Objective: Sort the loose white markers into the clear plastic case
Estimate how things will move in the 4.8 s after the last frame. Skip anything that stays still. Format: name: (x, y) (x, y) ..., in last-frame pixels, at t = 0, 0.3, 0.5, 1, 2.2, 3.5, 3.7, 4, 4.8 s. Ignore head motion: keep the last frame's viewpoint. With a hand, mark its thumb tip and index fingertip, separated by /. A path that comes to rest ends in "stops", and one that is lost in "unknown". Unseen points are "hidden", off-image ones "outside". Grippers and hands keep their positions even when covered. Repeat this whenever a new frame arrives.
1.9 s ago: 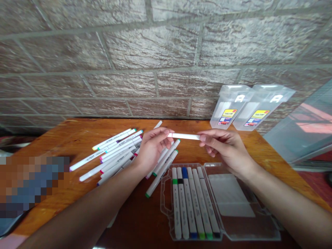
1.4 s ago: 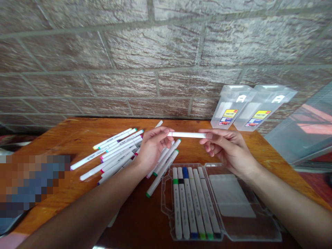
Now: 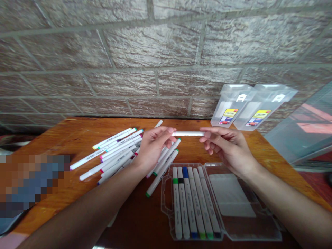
white marker with pink end: (189, 133) (190, 133) (191, 132) (194, 132) (194, 135) (193, 137) (193, 140) (194, 144) (198, 146)
left hand: (174, 129)/(177, 134) (172, 128)/(177, 129) (173, 130)/(178, 127) (175, 133)/(181, 127) (182, 136)/(183, 134) (183, 139)/(182, 138) (185, 143)/(184, 140) (188, 145)/(187, 143) (190, 152)/(194, 145)
right hand: (206, 135)/(202, 129) (207, 131)/(204, 130) (207, 129)/(205, 129) (208, 130)/(205, 127) (210, 129)/(208, 130) (202, 136)/(202, 136) (196, 141)/(198, 140) (193, 147)/(194, 146) (191, 149)/(197, 149)

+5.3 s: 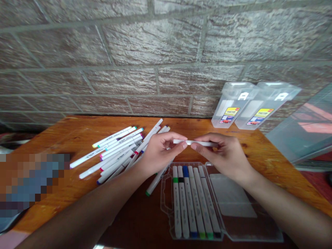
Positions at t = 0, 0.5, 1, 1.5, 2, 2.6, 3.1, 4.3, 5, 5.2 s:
white marker with pink end: (196, 143) (192, 138) (189, 135) (189, 134) (190, 134) (190, 134) (190, 132) (195, 132) stops
left hand: (188, 144)/(188, 141) (184, 137)/(184, 137) (177, 132)/(178, 132) (175, 130)/(176, 130) (175, 130)/(176, 130) (175, 131)/(177, 130) (172, 128)/(177, 127) (178, 135)/(186, 127) (181, 136)/(188, 131) (179, 135)/(188, 133)
right hand: (193, 146)/(192, 144) (196, 140)/(195, 139) (203, 134)/(200, 133) (208, 133)/(201, 129) (208, 134)/(201, 129) (210, 133)/(202, 129) (210, 130)/(204, 128) (210, 128)/(208, 129) stops

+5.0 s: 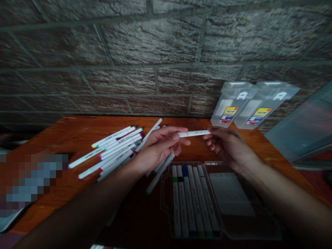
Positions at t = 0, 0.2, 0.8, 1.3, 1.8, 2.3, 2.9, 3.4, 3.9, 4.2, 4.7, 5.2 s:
white marker with pink end: (195, 133) (195, 134) (195, 134) (193, 132) (192, 131) (191, 132) (191, 134) (191, 134) (191, 134) (191, 135) (190, 138) (196, 146)
left hand: (180, 135)/(187, 130) (178, 134)/(187, 133) (178, 136)/(186, 132) (179, 132)/(184, 128) (177, 131)/(179, 129) (180, 135)/(179, 133) (181, 137)/(181, 134) (180, 136)/(181, 136) (182, 138)/(181, 135) (180, 136)/(180, 134) (184, 140)/(181, 138) (190, 148)/(190, 145)
right hand: (206, 129)/(207, 131) (208, 128)/(207, 130) (207, 128)/(206, 130) (208, 127)/(209, 130) (209, 127)/(210, 131) (209, 126)/(209, 130) (208, 127)/(207, 132) (207, 128)/(207, 132) (207, 128)/(206, 133) (206, 128)/(206, 134) (196, 138)/(198, 138) (191, 150)/(194, 150)

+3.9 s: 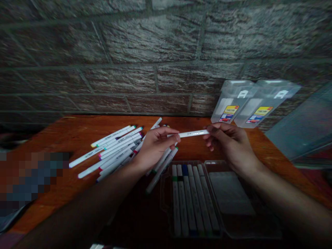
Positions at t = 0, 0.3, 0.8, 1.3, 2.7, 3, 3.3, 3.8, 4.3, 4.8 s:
white marker with pink end: (191, 133) (191, 134) (190, 138) (196, 145) (189, 138) (189, 137) (188, 136) stops
left hand: (182, 137)/(180, 134) (180, 135)/(180, 133) (184, 139)/(181, 137) (190, 148)/(190, 144) (181, 134)/(181, 133) (177, 132)/(179, 132) (175, 130)/(176, 129) (174, 129)/(174, 128) (174, 129)/(175, 128) (171, 127)/(175, 127)
right hand: (207, 127)/(207, 132) (206, 127)/(206, 133) (196, 137)/(198, 137) (191, 149)/(194, 149) (197, 140)/(193, 137) (199, 139)/(192, 135) (202, 138)/(194, 133) (207, 138)/(197, 131) stops

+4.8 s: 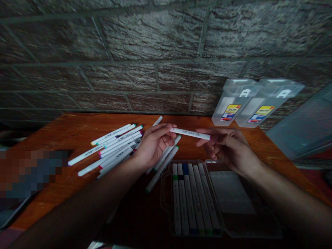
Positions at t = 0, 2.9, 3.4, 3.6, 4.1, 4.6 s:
white marker with pink end: (189, 133) hidden hidden hidden (192, 137) (190, 142)
right hand: (210, 138)/(198, 130) outside/(34, 231) (27, 129)/(73, 152) unknown

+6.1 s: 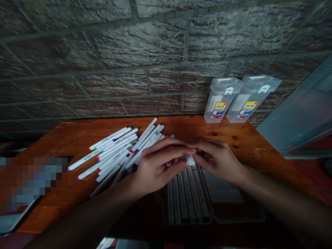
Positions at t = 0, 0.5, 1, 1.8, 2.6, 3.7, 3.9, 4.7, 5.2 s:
white marker with pink end: (190, 160) (191, 163) (193, 163) (177, 144) (178, 144) (195, 158) (196, 159) (187, 158) (196, 158)
left hand: (187, 164)/(195, 154) (189, 165)/(197, 155) (190, 164)/(198, 155) (177, 133)/(180, 139) (172, 137)/(174, 135) (190, 151)/(196, 151) (191, 151)/(196, 149) (192, 151)/(194, 148) (198, 165)/(195, 155)
right hand: (190, 155)/(183, 150) (190, 154)/(182, 150) (190, 154)/(183, 150) (193, 157)/(186, 153) (191, 158)/(184, 151) (195, 162)/(189, 154) (195, 163)/(190, 155) (198, 140)/(193, 130) (195, 138)/(192, 132)

